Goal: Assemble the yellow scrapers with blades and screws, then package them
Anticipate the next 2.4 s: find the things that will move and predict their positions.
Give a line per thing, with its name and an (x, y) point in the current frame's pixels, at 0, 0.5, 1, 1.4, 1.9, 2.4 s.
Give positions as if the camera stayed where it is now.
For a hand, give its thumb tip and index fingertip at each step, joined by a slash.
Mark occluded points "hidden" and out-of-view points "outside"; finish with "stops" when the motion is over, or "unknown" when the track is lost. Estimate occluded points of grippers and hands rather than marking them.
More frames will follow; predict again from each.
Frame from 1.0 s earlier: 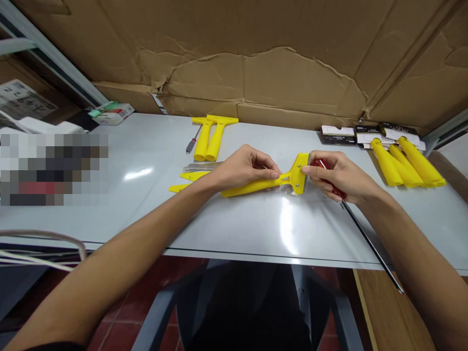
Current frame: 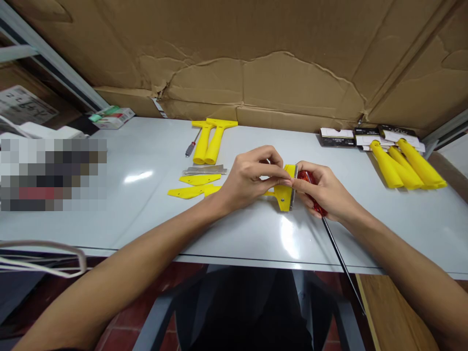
yellow scraper with fitted blade: (269, 193) (279, 186) (282, 185) (285, 182) (267, 182) (245, 175)
red-handled screwdriver: (328, 232) (332, 228) (332, 229) (331, 226) (354, 224) (384, 105)
left hand: (295, 180)/(293, 181) (290, 176)/(294, 175) (289, 179)/(288, 159) (295, 187)/(290, 183) (295, 177)/(287, 182) (279, 192)/(287, 186)
right hand: (285, 182)/(296, 184) (289, 179)/(300, 178) (291, 179)/(299, 179) (293, 175)/(299, 179) (317, 156)/(311, 158) outside

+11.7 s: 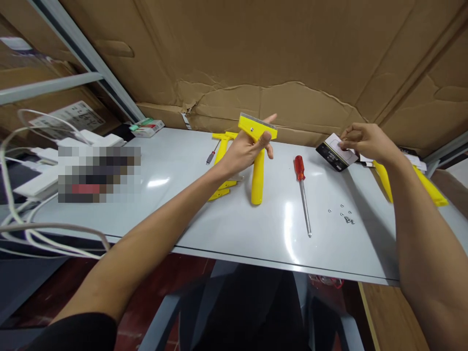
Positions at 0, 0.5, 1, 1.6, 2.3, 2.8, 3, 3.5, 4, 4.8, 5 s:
yellow scraper with fitted blade: (259, 156) (255, 151) (258, 148) (262, 140) (262, 137) (278, 141) (283, 149) (297, 158) (315, 173) (319, 172) (319, 173)
black and white packaging sleeve: (337, 152) (310, 162) (320, 141) (327, 145) (300, 152) (300, 161) (294, 176) (311, 166) (300, 168) (299, 164) (295, 167)
left hand: (274, 126)/(281, 129) (259, 112)/(267, 122) (257, 110)/(264, 127) (257, 115)/(253, 127) (263, 117)/(252, 109) (283, 133)/(271, 114) (292, 148)/(284, 133) (287, 149)/(284, 150) (299, 163)/(295, 160) (293, 161)/(298, 141) (298, 178)/(298, 159)
right hand: (335, 145)/(341, 140) (309, 169)/(304, 140) (318, 158)/(321, 115) (330, 162)/(336, 117) (300, 180)/(305, 136) (303, 171)/(305, 145) (300, 183)/(297, 158) (310, 173)/(316, 143) (301, 171)/(319, 133) (301, 168)/(324, 185) (298, 171)/(318, 173)

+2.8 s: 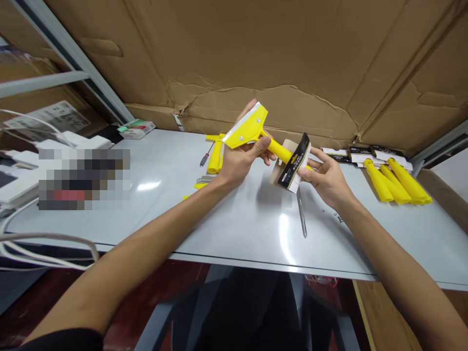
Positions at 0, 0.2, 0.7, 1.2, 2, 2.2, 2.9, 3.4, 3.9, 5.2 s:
yellow scraper with fitted blade: (272, 145) (277, 153) (291, 161) (308, 176) (313, 174) (312, 175) (307, 166) (394, 167) (399, 174) (400, 178)
black and white packaging sleeve: (294, 164) (289, 178) (304, 169) (293, 171) (293, 167) (289, 169) (288, 155) (381, 155) stops
yellow T-shaped scraper handle: (229, 154) (229, 154) (229, 154) (229, 154) (229, 154) (229, 154) (229, 154) (229, 154) hidden (244, 142)
left hand: (278, 137)/(266, 117) (286, 151)/(278, 137) (282, 152)/(278, 153) (293, 165)/(289, 163) (287, 164)/(292, 144) (292, 180)/(292, 161) (280, 160)/(278, 151) (273, 161)/(274, 151) (257, 150)/(260, 146) (245, 147)/(244, 142)
right hand: (297, 174)/(299, 148) (295, 185)/(291, 161) (305, 175)/(310, 146) (296, 173)/(312, 136) (295, 170)/(318, 187) (292, 174)/(312, 175) (307, 172)/(295, 152) (389, 162)/(388, 155) (379, 155)/(382, 153) (336, 161)/(329, 155)

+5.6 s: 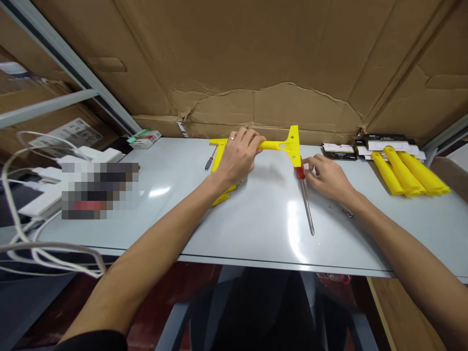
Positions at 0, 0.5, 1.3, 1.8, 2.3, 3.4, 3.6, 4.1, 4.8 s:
yellow T-shaped scraper handle: (271, 145) (273, 154) (267, 193) (281, 195) stops
steel scraper blade: hidden hidden (223, 180) (230, 181) (230, 185) (256, 167) (264, 162) (291, 178) (300, 191)
left hand: (261, 148)/(267, 143) (259, 156)/(260, 141) (227, 158)/(226, 149) (221, 195)/(226, 182) (227, 192)/(225, 186) unknown
right hand: (307, 169)/(301, 165) (309, 164)/(304, 164) (304, 187)/(297, 191) (313, 179)/(303, 180) (325, 164)/(315, 164) (311, 170)/(302, 170) (294, 182)/(288, 174) (315, 175)/(314, 181) (309, 174)/(318, 189)

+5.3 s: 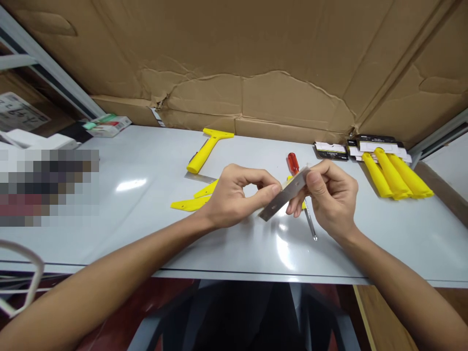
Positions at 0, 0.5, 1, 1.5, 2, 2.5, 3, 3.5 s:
yellow T-shaped scraper handle: (267, 201) (267, 201) (267, 201) (267, 201) (260, 187) (258, 168) (257, 176) (249, 181)
steel scraper blade: (284, 194) (286, 183) (287, 177) (291, 174) (310, 147) (293, 160) (292, 166) (279, 171)
left hand: (280, 186)/(279, 200) (278, 183)/(280, 197) (292, 183)/(280, 187) (284, 178)/(278, 180) (267, 188)/(272, 181) (265, 172)/(269, 164) (273, 176)/(274, 167) (279, 172)/(260, 182)
right hand: (308, 176)/(306, 187) (294, 179)/(299, 183) (286, 182)/(287, 177) (300, 164)/(303, 173) (313, 158)/(314, 151) (290, 174)/(294, 166) (288, 179)/(290, 172) (280, 186)/(275, 173)

